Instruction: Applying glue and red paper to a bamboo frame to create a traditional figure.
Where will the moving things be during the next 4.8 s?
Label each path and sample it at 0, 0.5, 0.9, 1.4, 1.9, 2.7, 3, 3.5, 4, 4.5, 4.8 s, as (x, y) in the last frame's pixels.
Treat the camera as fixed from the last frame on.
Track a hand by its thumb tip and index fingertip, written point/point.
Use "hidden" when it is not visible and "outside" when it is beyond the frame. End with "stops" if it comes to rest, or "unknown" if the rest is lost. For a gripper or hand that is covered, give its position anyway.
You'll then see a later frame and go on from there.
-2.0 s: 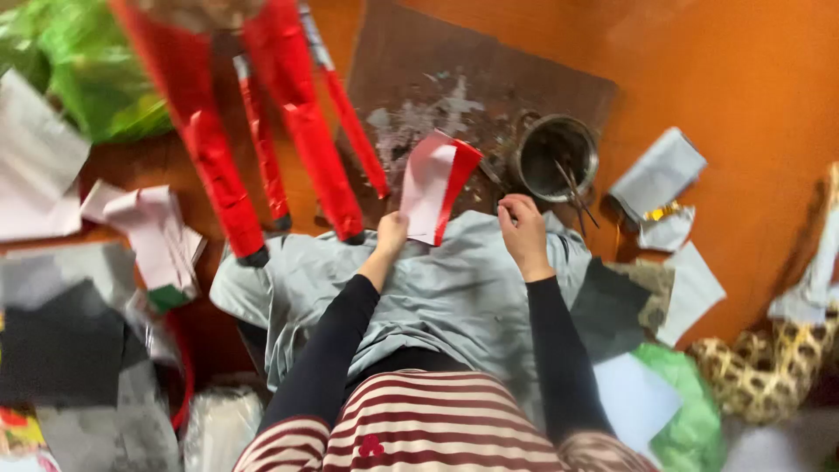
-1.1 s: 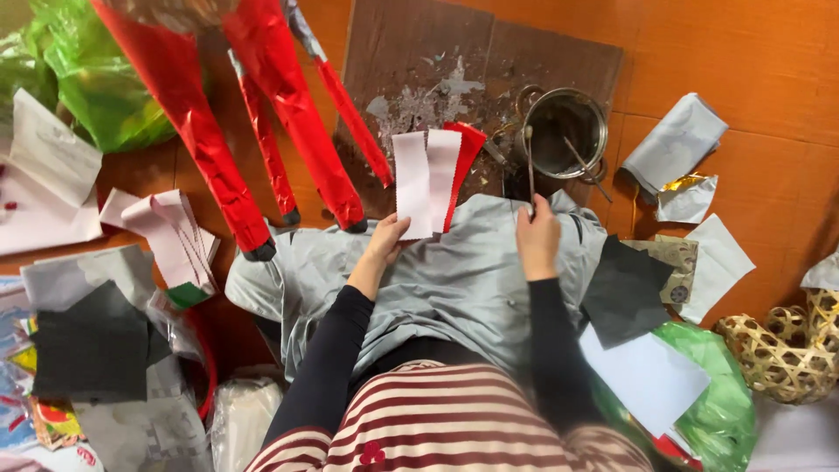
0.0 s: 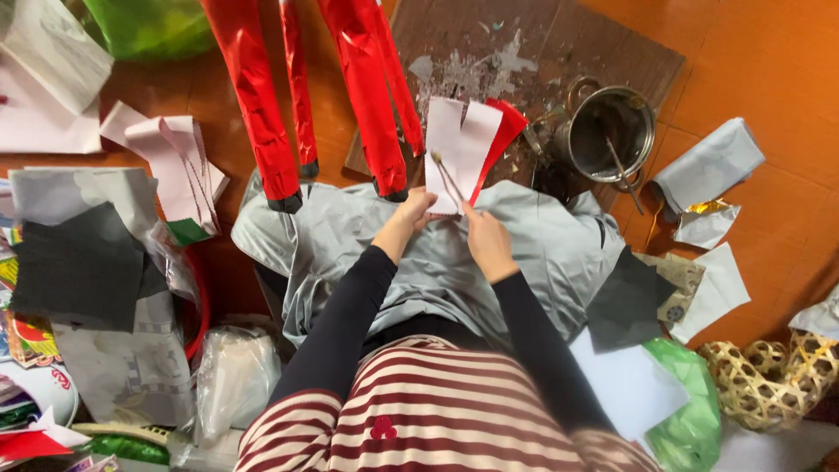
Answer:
bamboo horse figure with red paper legs: (308, 46) (308, 46) (308, 46) (308, 46) (308, 46) (308, 46) outside (337, 16) (363, 1) stops
thin wooden glue brush: (450, 184) (460, 238) (477, 195) (480, 172) (573, 152) stops
red paper strip with white back: (444, 155) (452, 149) (449, 174) (446, 187) (443, 189) (478, 209) (476, 208) (474, 204) (468, 236) (390, 167) (353, 23)
left hand: (439, 198)/(448, 189) (439, 181)/(447, 179) (435, 207)/(452, 207) (430, 216)/(444, 216) (427, 210)/(446, 209) (368, 172)/(406, 164) (381, 156)/(398, 137) (424, 242)/(416, 198) (465, 248)/(455, 209) (324, 149)/(308, 135) outside/(232, 13)
right hand: (471, 218)/(464, 203) (478, 276)/(474, 257) (495, 238)/(490, 214) (487, 210)/(484, 186) (566, 183)/(564, 172) (496, 203)/(496, 196) (497, 205)/(497, 199) (500, 205)/(495, 198) (490, 220)/(489, 218) (457, 191)/(458, 173) (465, 39)/(447, 29)

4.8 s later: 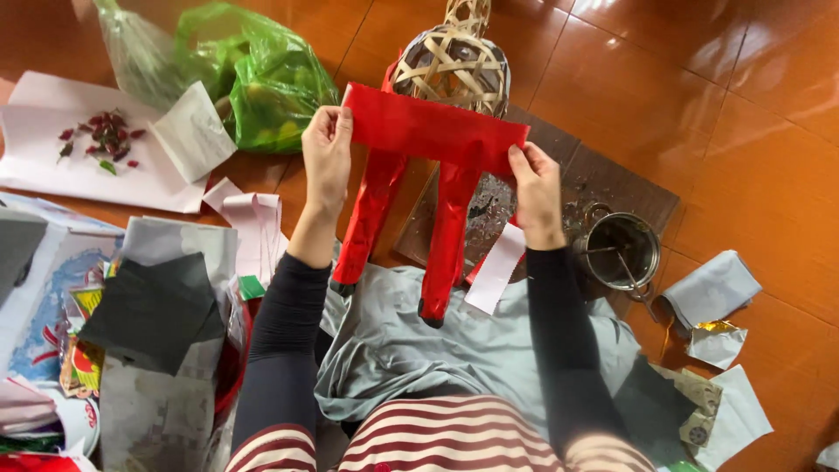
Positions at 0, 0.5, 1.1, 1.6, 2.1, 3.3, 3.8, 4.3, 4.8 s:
thin wooden glue brush: (598, 250) (598, 250) (598, 250) (598, 250) (598, 250) (591, 265) (531, 263) (510, 230) (511, 239)
red paper strip with white back: (496, 269) (496, 269) (496, 269) (496, 269) (496, 269) (505, 259) (494, 256) (493, 243) (493, 245)
left hand: (347, 109)/(353, 119) (367, 110)/(374, 118) (380, 101)/(412, 109) (395, 135)/(408, 108) (369, 135)/(398, 147) (469, 289)/(470, 282) (474, 296)/(471, 292) (474, 271)/(480, 281) (478, 280)/(482, 275)
right hand: (511, 149)/(498, 142) (509, 148)/(501, 152) (501, 146)/(493, 154) (501, 154)/(511, 126) (498, 191)/(496, 166) (567, 296)/(578, 284) (534, 305)/(536, 288) (513, 273)/(519, 248) (505, 281)/(516, 259)

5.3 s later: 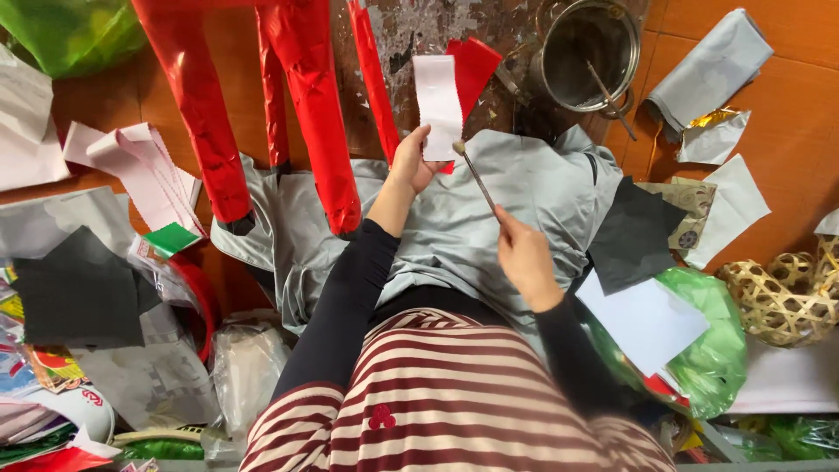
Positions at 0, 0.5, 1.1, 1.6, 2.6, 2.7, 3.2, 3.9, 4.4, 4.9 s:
thin wooden glue brush: (480, 184) (571, 124) (545, 82) (545, 82) (545, 82) (545, 82) (545, 82) (545, 82) (545, 82) (607, 71)
red paper strip with white back: (439, 108) (436, 126) (431, 166) (400, 116) outside outside outside outside outside outside
left hand: (426, 123)/(443, 122) (415, 117)/(433, 105) (433, 151)/(413, 108) (311, 203)/(306, 187) outside outside outside outside outside (426, 183)/(426, 176)
right hand: (498, 232)/(491, 206) (579, 173)/(579, 152) (461, 156)/(454, 150) (541, 5)/outside outside outside outside outside outside (585, 118)/(603, 91)

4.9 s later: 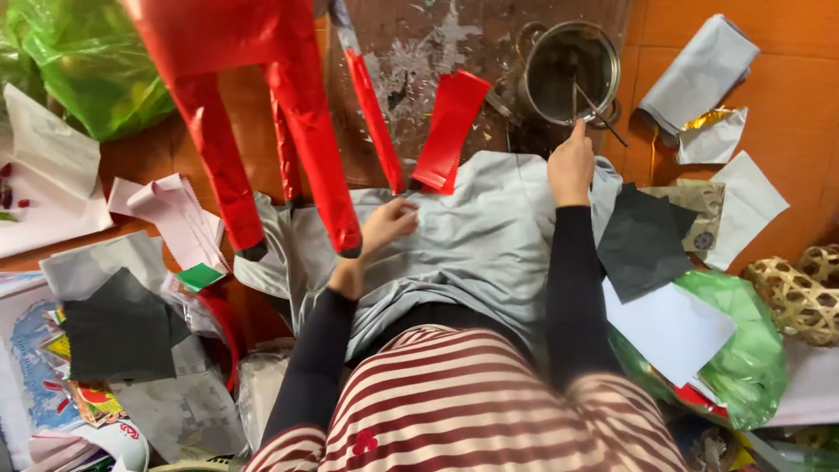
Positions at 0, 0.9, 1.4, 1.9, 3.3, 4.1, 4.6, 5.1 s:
thin wooden glue brush: (574, 100) (587, 75) (577, 74) (556, 82) (539, 93) stops
stack of red paper strips: (450, 132) (476, 107) (471, 127) (440, 85) (433, 85) stops
left hand: (415, 216)/(417, 209) (444, 151)/(431, 133) (443, 106)/(452, 107) (436, 127)/(421, 113) (427, 146)/(412, 140) (430, 148)/(411, 143) (431, 149)/(418, 151) (419, 147)/(420, 149)
right hand: (565, 143)/(580, 116) (567, 134)/(573, 119) (566, 132)/(573, 117) (556, 135)/(558, 122) (554, 139)/(550, 131) (553, 140)/(554, 130) (554, 141)/(554, 131) (560, 139)/(561, 128)

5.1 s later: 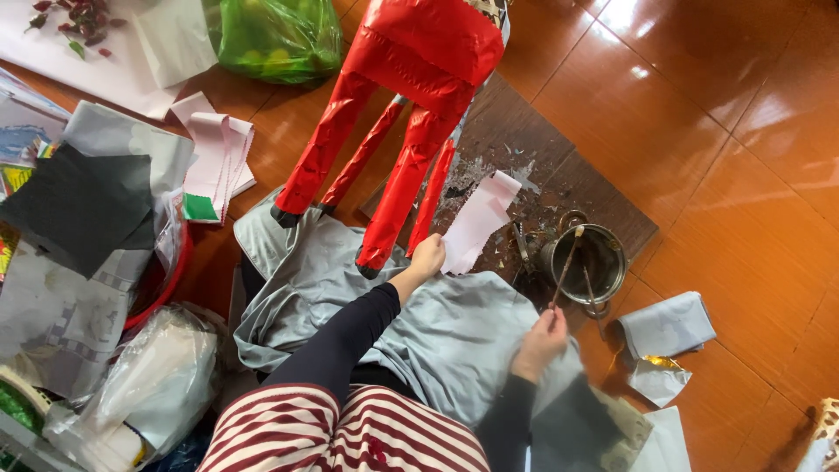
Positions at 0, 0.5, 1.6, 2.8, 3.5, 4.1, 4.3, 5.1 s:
thin wooden glue brush: (566, 266) (569, 267) (504, 264) (478, 225) (496, 258) (512, 276) (512, 264) (588, 259)
red paper strip with white back: (469, 233) (468, 233) (463, 240) (455, 238) (472, 225) (481, 229) (489, 219) (513, 259)
left hand: (442, 239)/(441, 241) (439, 257)/(446, 246) (451, 267)/(453, 262) (444, 263)/(452, 263) (464, 242)/(473, 233) (473, 224)/(487, 215) (481, 227)/(494, 212) (508, 271)/(511, 213)
right hand: (550, 310)/(554, 303) (553, 309)/(556, 303) (496, 308)/(498, 298) (484, 260)/(483, 244) (501, 305)/(503, 284) (508, 330)/(514, 306) (524, 317)/(529, 290) (528, 254)/(523, 246)

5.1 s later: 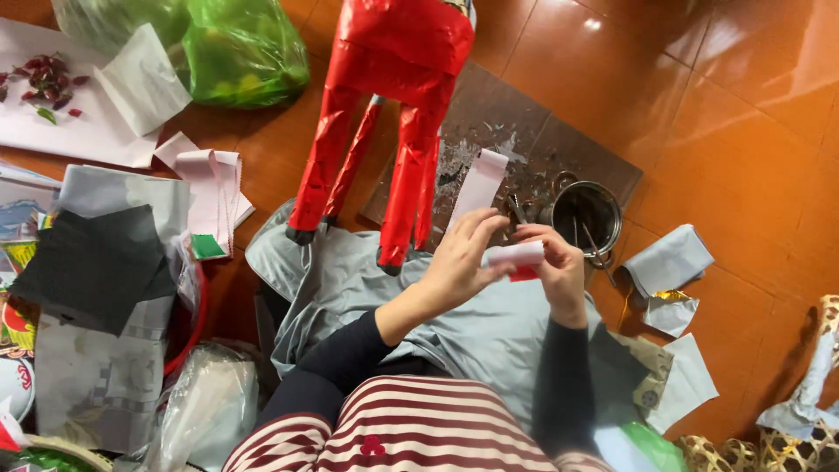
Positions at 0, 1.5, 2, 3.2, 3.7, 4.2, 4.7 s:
bamboo horse figure with red paper legs: (393, 66) (393, 66) (393, 66) (393, 66) (402, 63) (335, 111) (336, 99)
red paper strip with white back: (514, 258) (444, 47) (438, 52) (438, 47) (421, 31) hidden hidden
left hand: (512, 273)/(502, 217) (370, 23)/outside (380, 35)/(394, 10) (349, 68)/(357, 53) (343, 205)/(339, 131) (316, 190)/(308, 178) (290, 190)/(283, 176)
right hand: (528, 250)/(521, 243) (509, 67)/(492, 82) (495, 84)/(504, 54) (500, 127)/(517, 101) (407, 228)/(415, 180) (365, 207)/(372, 183) (363, 209)/(365, 201)

